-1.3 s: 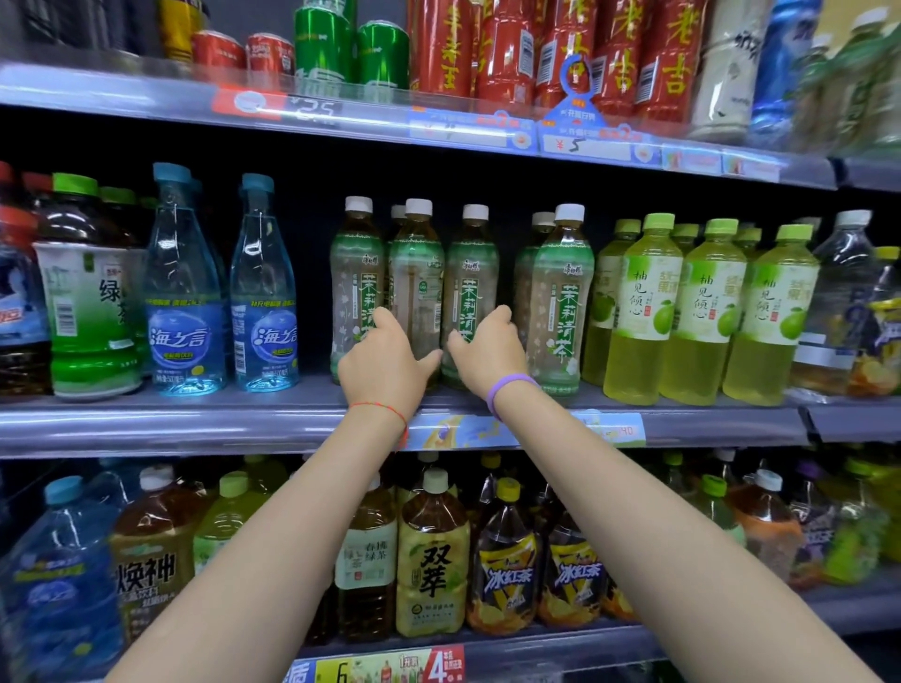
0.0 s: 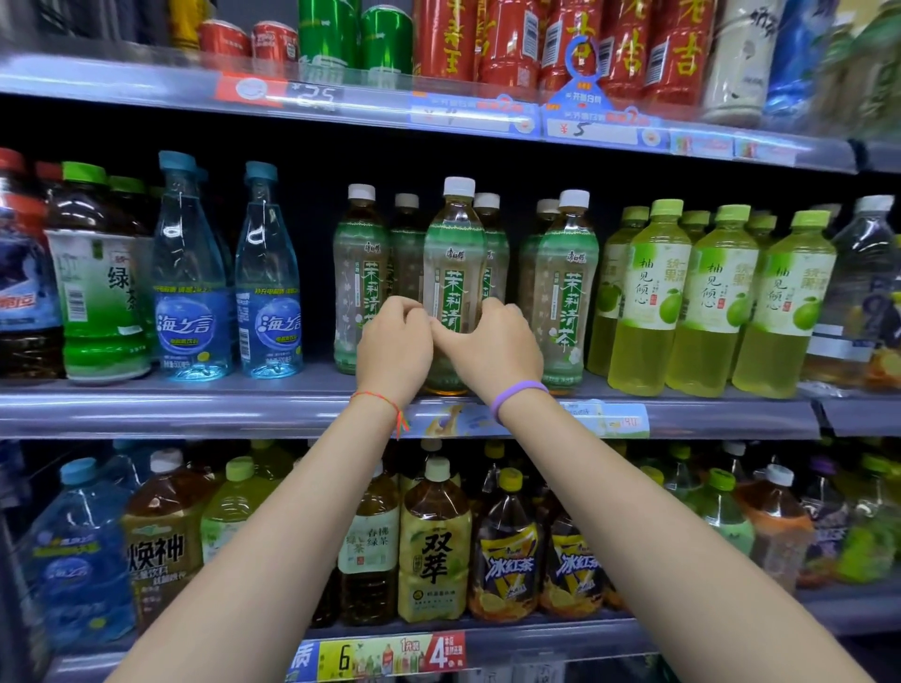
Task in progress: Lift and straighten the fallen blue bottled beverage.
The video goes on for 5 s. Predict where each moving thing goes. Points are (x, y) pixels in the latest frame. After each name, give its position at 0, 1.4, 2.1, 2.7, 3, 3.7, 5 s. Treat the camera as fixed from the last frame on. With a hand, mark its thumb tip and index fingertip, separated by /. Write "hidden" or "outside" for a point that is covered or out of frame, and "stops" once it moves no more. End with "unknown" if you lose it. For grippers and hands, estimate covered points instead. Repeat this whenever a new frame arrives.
white-capped jasmine tea bottle: (360, 279) (360, 279) (377, 279) (396, 283) (399, 282) (401, 274) (399, 284)
white-capped jasmine tea bottle: (455, 284) (491, 287) stops
white-capped jasmine tea bottle: (405, 276) (405, 276) (405, 276) hidden hidden (382, 271) (375, 277)
blue drink bottle: (268, 273) (268, 273) (268, 273) (268, 273) (268, 273) (268, 273) (322, 275)
left hand: (410, 309)/(425, 306) (386, 316)/(376, 284) (384, 332)/(365, 301) (401, 359)/(414, 317) (405, 362)/(423, 324) (417, 388)/(379, 312) (230, 328)/(251, 289)
right hand: (431, 312)/(476, 333) (461, 338)/(464, 286) (378, 317)/(424, 292) (349, 299)/(412, 297) (359, 301)/(402, 301) (366, 312)/(424, 296) (273, 337)/(346, 288)

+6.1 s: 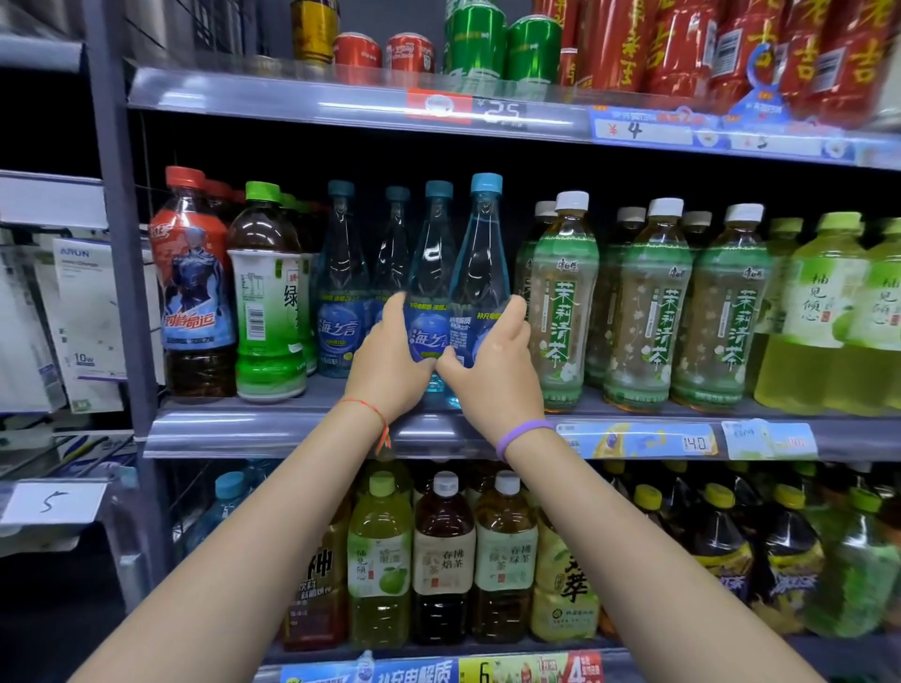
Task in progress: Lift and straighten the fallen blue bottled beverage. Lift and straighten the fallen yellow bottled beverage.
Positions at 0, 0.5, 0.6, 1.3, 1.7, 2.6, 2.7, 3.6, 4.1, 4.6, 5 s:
blue drink bottle: (434, 289) (461, 287) stops
blue drink bottle: (342, 280) (342, 280) (342, 280) (347, 280) (361, 278) (394, 284) (393, 285) (388, 287) stops
left hand: (436, 355)/(401, 293) (435, 349)/(439, 316) (432, 349)/(437, 314) (375, 330)/(323, 290) (364, 312)/(320, 288) (366, 290)/(397, 301) (356, 291)/(392, 302) (370, 334)/(361, 321) (400, 356)/(353, 308) (372, 283)/(368, 297) (349, 279)/(365, 290)
right hand: (448, 348)/(512, 294) (454, 345)/(527, 292) (451, 344)/(525, 290) (395, 298)/(420, 304) (402, 281)/(425, 304) (411, 272)/(412, 306) (406, 266)/(403, 305) (375, 362)/(400, 349) (407, 353)/(406, 334) (482, 292)/(517, 286) (503, 292)/(487, 317)

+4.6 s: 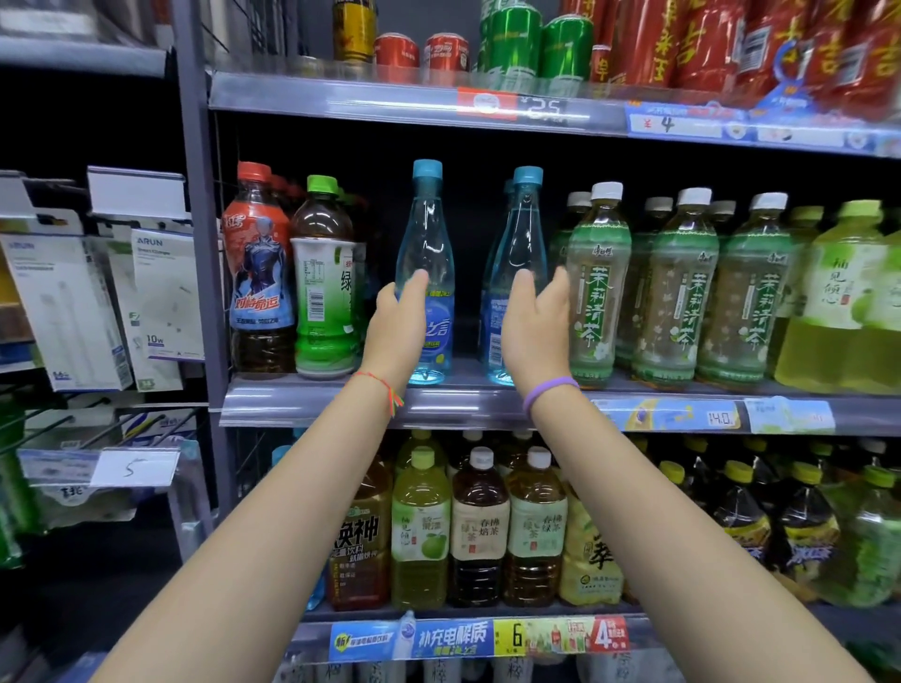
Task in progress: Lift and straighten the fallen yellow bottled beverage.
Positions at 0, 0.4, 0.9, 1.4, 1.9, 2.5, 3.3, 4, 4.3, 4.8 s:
white-capped jasmine tea bottle: (677, 292) (677, 292) (677, 292) (677, 292) (682, 288) (650, 285) (640, 289) (656, 288) stops
white-capped jasmine tea bottle: (748, 293) (748, 293) (748, 293) (748, 293) (748, 293) (748, 293) (748, 293) (748, 293) (752, 291) (719, 293)
blue drink bottle: (518, 279) (505, 279) (497, 278) (483, 276) stops
left hand: (423, 269)/(413, 283) (401, 265)/(410, 276) (392, 253)/(403, 280) (396, 259)/(416, 276) (610, 310)/(567, 253) (620, 325)/(562, 284) (600, 256)/(572, 280) (675, 277)/(654, 228) (768, 312)/(761, 269) (754, 266)/(690, 277)
right hand: (524, 277)/(553, 272) (541, 277)/(523, 302) (535, 266)/(512, 297) (514, 270)/(486, 299) (691, 272)/(715, 241) (655, 327)/(686, 302) (689, 269)/(649, 296) (745, 263)/(721, 255) (805, 269)/(773, 263) (754, 279)/(704, 296)

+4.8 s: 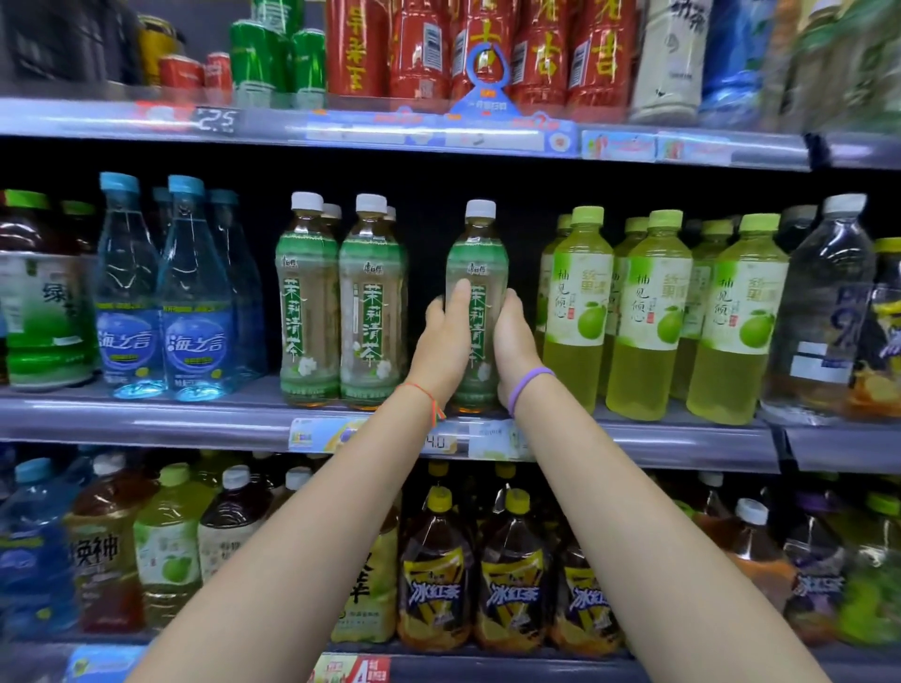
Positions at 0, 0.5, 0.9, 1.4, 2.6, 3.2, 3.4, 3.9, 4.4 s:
white-capped jasmine tea bottle: (476, 306) (450, 302) (441, 303) (432, 303) stops
yellow pomelo drink bottle: (579, 310) (579, 310) (579, 310) (579, 310) (563, 309) (544, 309) (541, 309) (553, 310) (553, 310)
yellow pomelo drink bottle: (650, 315) (650, 315) (650, 315) (650, 315) (610, 312) stops
yellow pomelo drink bottle: (621, 306) (621, 306) (621, 306) hidden hidden (586, 306) (587, 306) (608, 307) (628, 307)
left hand: (463, 276)/(447, 289) (440, 314)/(413, 251) (417, 352)/(403, 293) (536, 345)/(527, 318) (587, 334)/(526, 278) (521, 275)/(543, 292) (517, 280)/(546, 302) (618, 299)/(588, 251) (736, 336)/(699, 306)
right hand: (503, 291)/(462, 309) (472, 290)/(437, 310) (466, 293)/(440, 311) (587, 281)/(621, 237) (648, 286)/(599, 292) (641, 288)/(592, 297) (640, 291)/(593, 297) (685, 274)/(667, 249) (786, 285)/(735, 284)

